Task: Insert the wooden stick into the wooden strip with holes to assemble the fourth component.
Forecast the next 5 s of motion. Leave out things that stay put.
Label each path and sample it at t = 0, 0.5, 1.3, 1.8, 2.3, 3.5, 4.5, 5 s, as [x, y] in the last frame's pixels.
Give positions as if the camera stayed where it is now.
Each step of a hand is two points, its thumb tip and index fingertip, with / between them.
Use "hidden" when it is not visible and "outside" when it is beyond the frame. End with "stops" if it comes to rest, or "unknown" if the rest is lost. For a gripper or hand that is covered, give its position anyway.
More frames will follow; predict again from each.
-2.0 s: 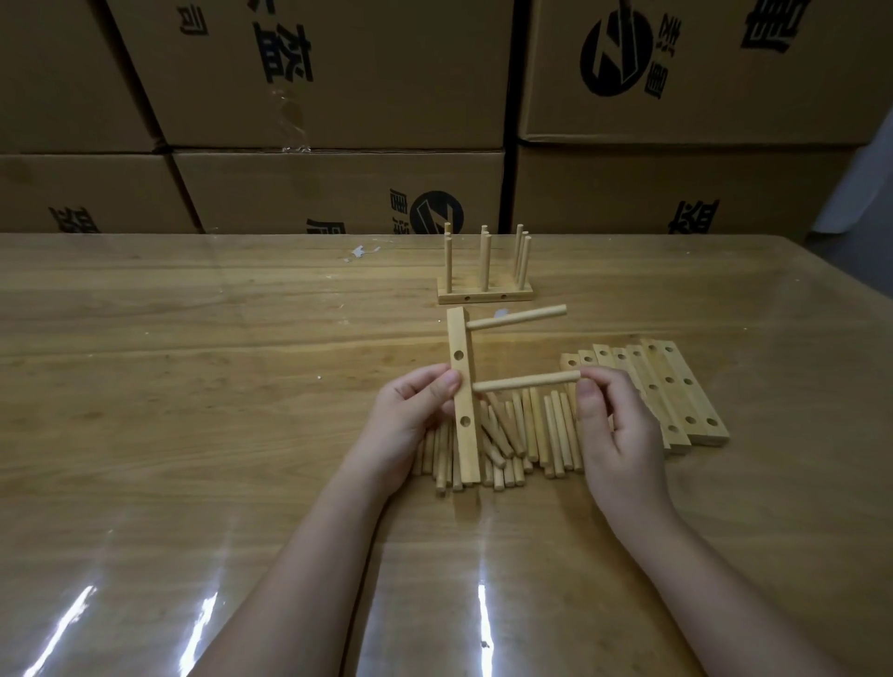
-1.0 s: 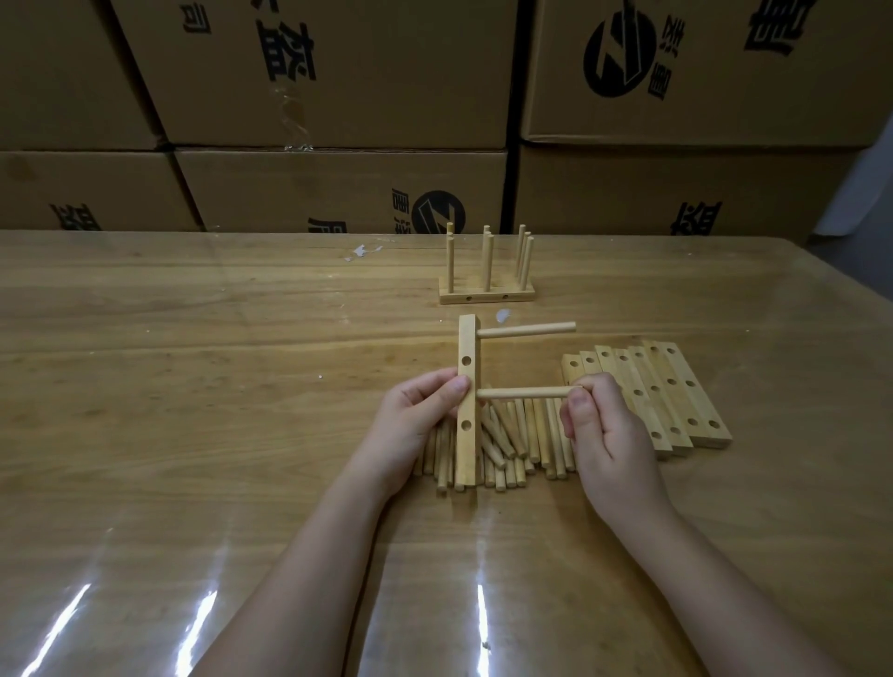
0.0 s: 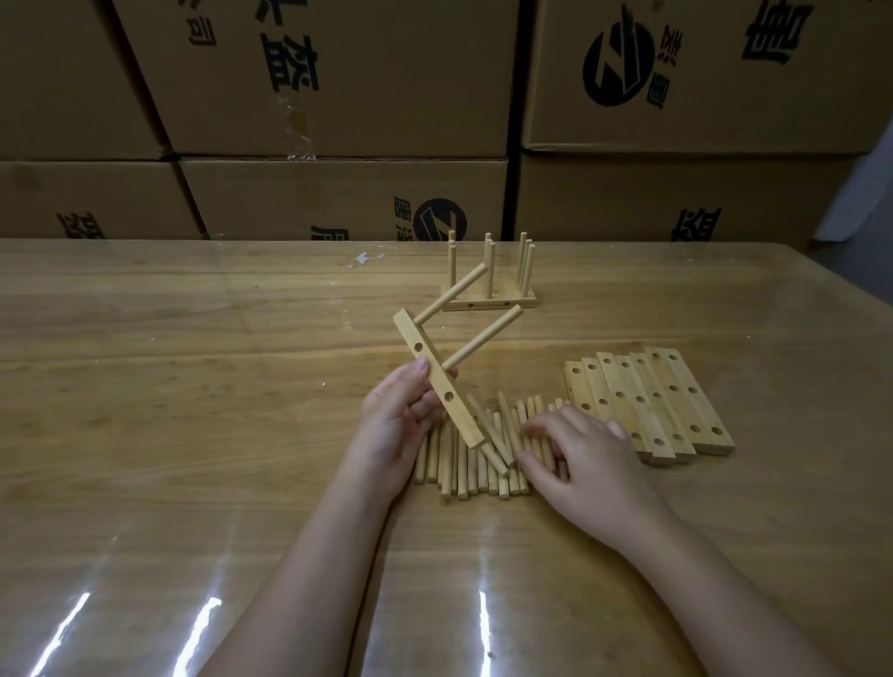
wooden strip with holes and peg: [438, 378] [438, 378] [440, 380] [442, 378] [442, 376] [459, 381] [464, 383] [454, 382]
round wooden stick: [483, 338] [482, 338] [484, 339] [486, 336] [482, 334] [513, 365] [523, 372] [506, 361]
round wooden stick: hidden hidden [546, 407] [536, 402] [540, 403] [541, 414] [547, 416] [529, 418]
left hand: [430, 363]/[448, 363] [431, 363]/[449, 363] [430, 366]/[450, 367] [445, 376]/[444, 362] [437, 376]/[434, 356] [455, 389]/[458, 361] [464, 391]/[469, 365] [451, 382]/[464, 366]
right hand: [513, 450]/[511, 422] [523, 466]/[502, 438] [568, 402]/[561, 390] [583, 386]/[557, 387] [557, 404]/[540, 393] [546, 410]/[536, 410] [550, 410]/[543, 414] [549, 415]/[543, 422]

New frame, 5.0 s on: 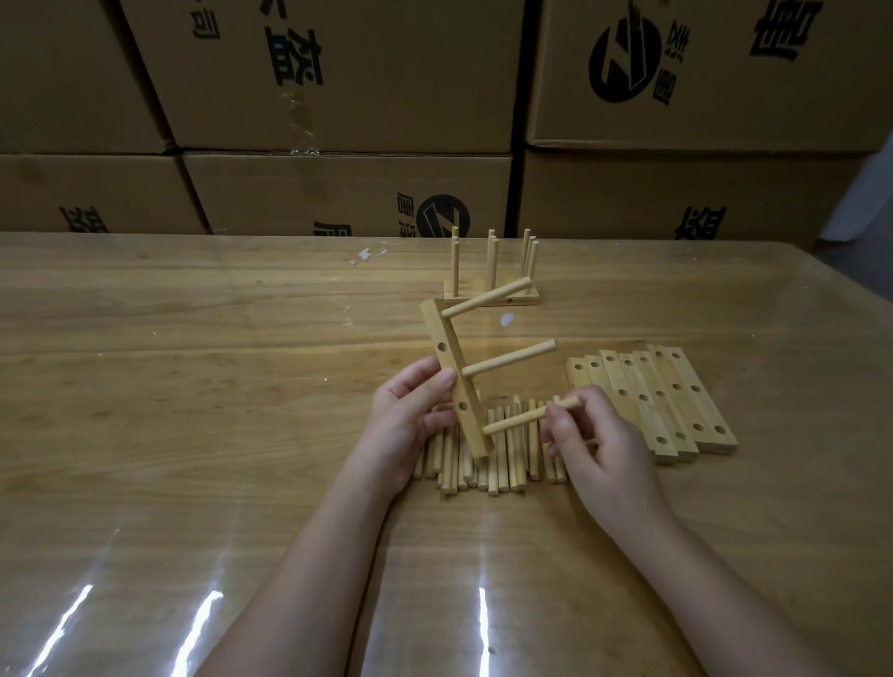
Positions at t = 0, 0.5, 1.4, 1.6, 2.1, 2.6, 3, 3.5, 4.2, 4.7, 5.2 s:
wooden strip with holes and peg: [456, 378] [453, 381] [446, 378] [447, 378] [448, 378] [447, 379] [453, 380] [469, 385] [512, 386] [511, 370] [489, 334]
round wooden stick: [509, 357] [513, 368] [504, 365] [505, 365] [506, 365] [506, 366] [509, 356] [492, 332] [520, 334] [518, 321] [495, 296]
round wooden stick: [532, 415] [520, 427] [512, 432] [512, 430] [512, 431] [512, 433] [530, 418] [554, 358] [581, 337] [575, 326] [538, 296]
left hand: [454, 378]/[467, 362] [456, 374]/[472, 374] [447, 371]/[467, 376] [447, 371]/[467, 375] [447, 373]/[467, 374] [447, 374]/[467, 376] [450, 372]/[463, 367] [461, 375]/[460, 363] [457, 385]/[447, 351] [445, 367]/[444, 342] [440, 335]/[433, 318]
right hand: [552, 412]/[546, 419] [543, 420]/[536, 445] [536, 420]/[537, 463] [538, 420]/[543, 463] [532, 417]/[553, 464] [536, 422]/[549, 466] [537, 421]/[535, 421] [530, 419]/[531, 401] [579, 396]/[577, 378] [580, 394]/[581, 372] [584, 398]/[571, 395]

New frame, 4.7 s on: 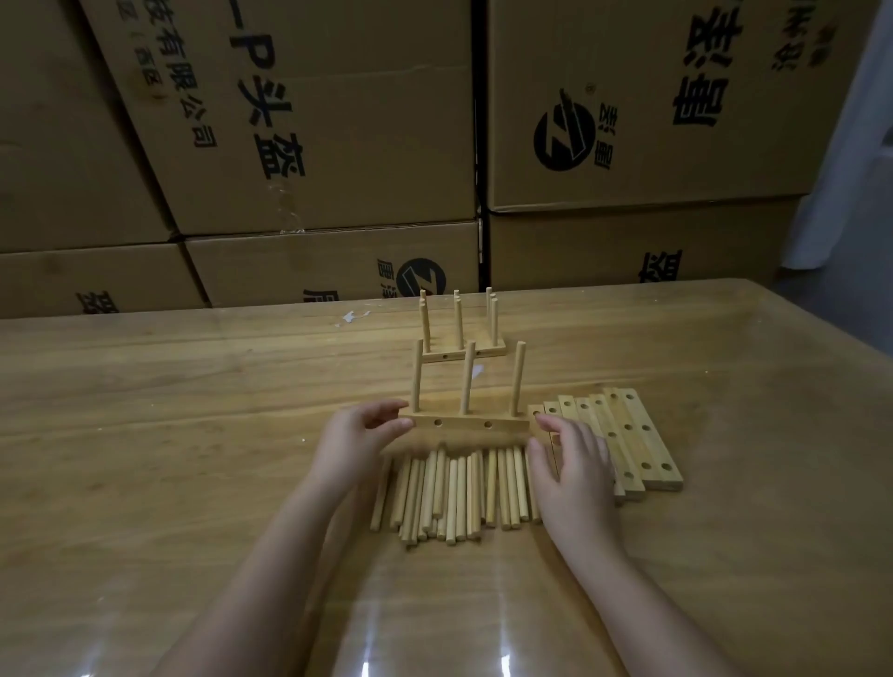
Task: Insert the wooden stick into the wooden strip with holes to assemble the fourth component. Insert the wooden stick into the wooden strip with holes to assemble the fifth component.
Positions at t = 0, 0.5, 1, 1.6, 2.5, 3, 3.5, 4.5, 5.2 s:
wooden strip with holes and peg: [465, 422] [453, 388] [461, 366] [464, 359] stops
round wooden stick: [467, 377] [456, 352] [459, 337] [461, 331] stops
round wooden stick: [518, 378] [495, 349] [496, 332] [496, 326] stops
wooden strip with holes: [650, 437] [650, 437] [650, 437] [650, 437] [650, 437] [650, 437] [650, 437] [640, 431] [456, 452]
left hand: [408, 422]/[408, 399] [410, 391]/[405, 375] [422, 371]/[416, 357] [443, 358]/[413, 363] [447, 357]/[414, 352] [443, 353]/[420, 351] [423, 366]/[417, 356] [402, 454]/[412, 452] [434, 458]/[441, 434]
right hand: [528, 440]/[530, 420] [535, 444]/[524, 442] [530, 446]/[520, 446] [529, 446]/[518, 446] [529, 449]/[516, 448] [529, 449]/[516, 448] [529, 447]/[516, 446] [649, 448]/[648, 417] [485, 471]/[475, 459]

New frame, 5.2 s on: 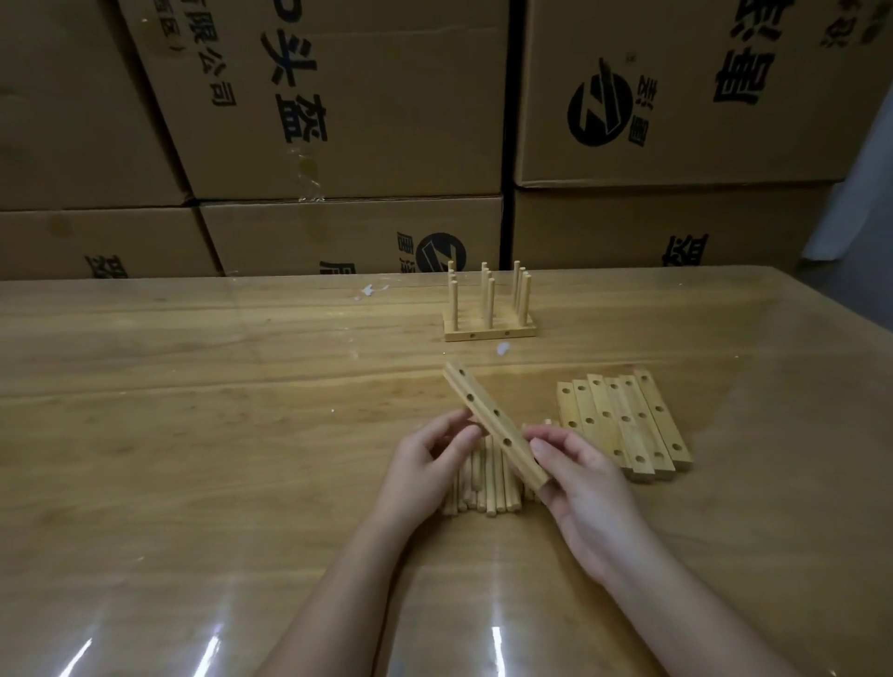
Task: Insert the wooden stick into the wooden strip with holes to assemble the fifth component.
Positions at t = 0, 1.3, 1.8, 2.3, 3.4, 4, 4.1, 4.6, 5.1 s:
wooden strip with holes: [497, 426] [427, 420] [431, 417] [445, 433] [459, 438] [462, 442] [463, 443] stops
round wooden stick: hidden [541, 433] [557, 410] [572, 408] [541, 428] [544, 427] stops
left hand: [476, 431]/[479, 408] [428, 400]/[450, 413] [427, 404]/[444, 385] [450, 415]/[465, 401] [465, 423]/[479, 405] [468, 429]/[485, 411] [468, 430]/[485, 412] [477, 436]/[489, 410] [482, 432]/[488, 407]
right hand: [529, 446]/[518, 433] [556, 428]/[536, 414] [559, 419]/[544, 405] [569, 406]/[567, 403] [532, 430]/[516, 414] [529, 434]/[533, 422] [534, 433]/[535, 420] [539, 432]/[539, 418] [535, 432]/[530, 432]

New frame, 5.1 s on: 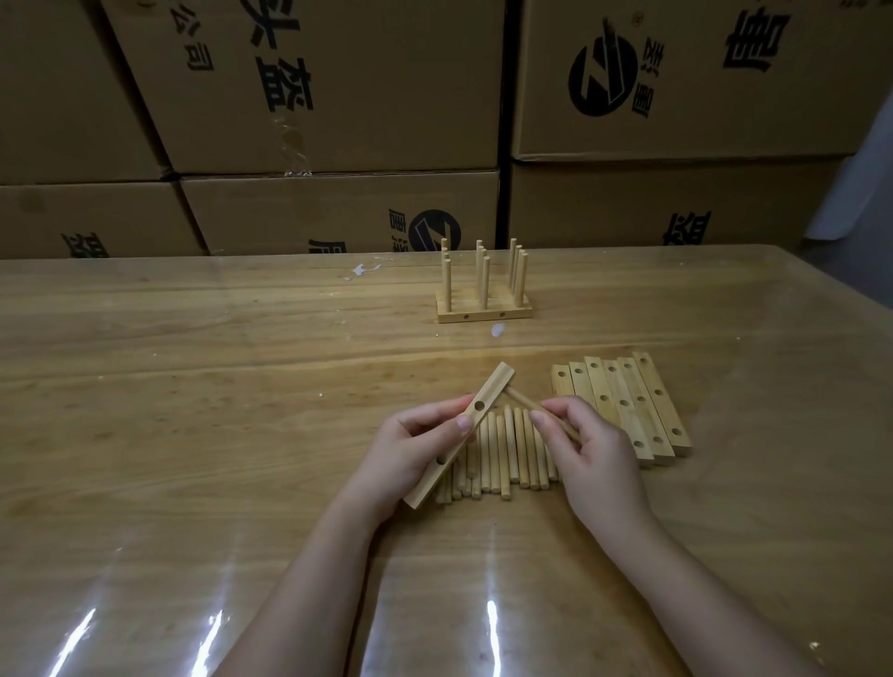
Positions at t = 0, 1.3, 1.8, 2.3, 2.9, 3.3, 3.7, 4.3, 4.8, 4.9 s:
wooden strip with holes: [459, 434] [443, 423] [445, 427] [443, 429] [420, 408] [419, 409] [418, 409] [420, 410] stops
round wooden stick: [544, 413] [527, 390] [530, 393] [530, 396] [489, 340] [482, 335] [484, 339] [491, 344] stops
round wooden stick: hidden hidden hidden hidden hidden hidden hidden [515, 431] [544, 408] [543, 409]
left hand: [475, 418]/[481, 391] [452, 404]/[463, 387] [455, 412]/[468, 392] [455, 413]/[468, 393] [425, 384]/[444, 377] [422, 385]/[442, 382] [422, 381]/[443, 379] [426, 385]/[444, 381] [429, 383]/[449, 379] [430, 384]/[452, 384]
right hand: [530, 417]/[525, 417] [562, 402]/[558, 427] [571, 401]/[565, 429] [569, 402]/[562, 434] [521, 421]/[519, 411] [479, 492]/[467, 473] [489, 477]/[479, 456] [524, 444]/[527, 428] [548, 404]/[513, 403] [543, 406]/[520, 402]

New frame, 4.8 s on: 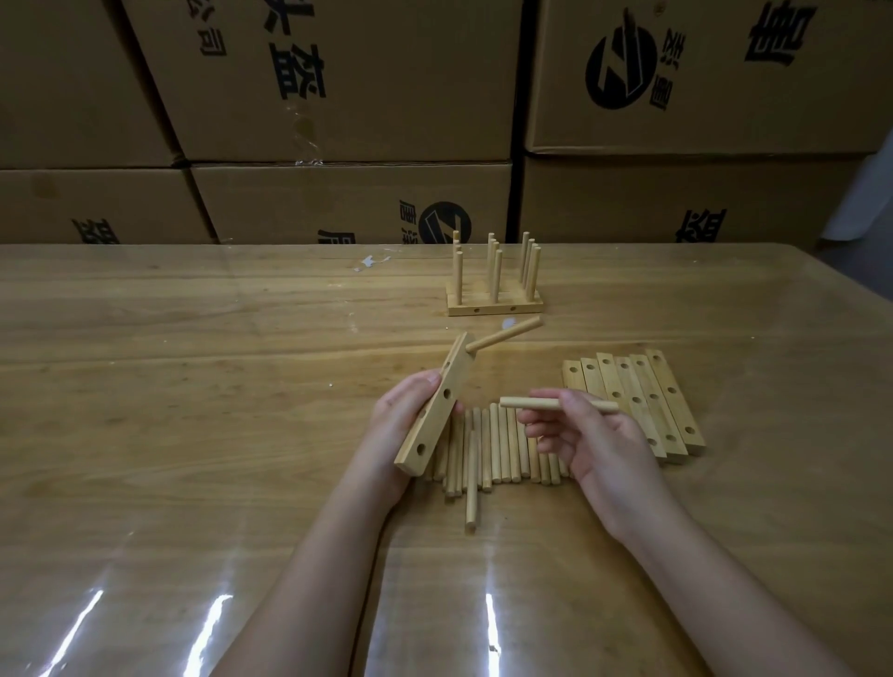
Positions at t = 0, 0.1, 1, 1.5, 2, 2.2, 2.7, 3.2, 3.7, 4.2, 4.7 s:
wooden strip with holes: [435, 405] [437, 406] [447, 410] [454, 413] [453, 419] [455, 422] [457, 420] [447, 411] [438, 407] [443, 411] [445, 412]
round wooden stick: [505, 335] [506, 333] [528, 356] [531, 356] [537, 366] [541, 381] [543, 382] [530, 371] stops
round wooden stick: [558, 403] [557, 404] [508, 429] [508, 426] [511, 427] [510, 430] [512, 434] [509, 423] [497, 415] [502, 417] [506, 420]
left hand: [442, 376]/[461, 372] [442, 377]/[464, 377] [457, 387]/[471, 379] [463, 389]/[478, 380] [468, 394]/[478, 393] [474, 398]/[479, 394] [475, 396]/[482, 387] [462, 390]/[469, 380] [451, 384]/[458, 375] [452, 387]/[458, 381] [457, 390]/[464, 382]
right hand: [563, 399]/[526, 397] [557, 401]/[534, 397] [511, 434]/[484, 409] [514, 433]/[496, 401] [518, 435]/[498, 403] [512, 442]/[494, 411] [509, 440]/[502, 423] [512, 435]/[506, 429] [533, 426]/[526, 440] [537, 427]/[535, 446] [539, 424]/[538, 452]

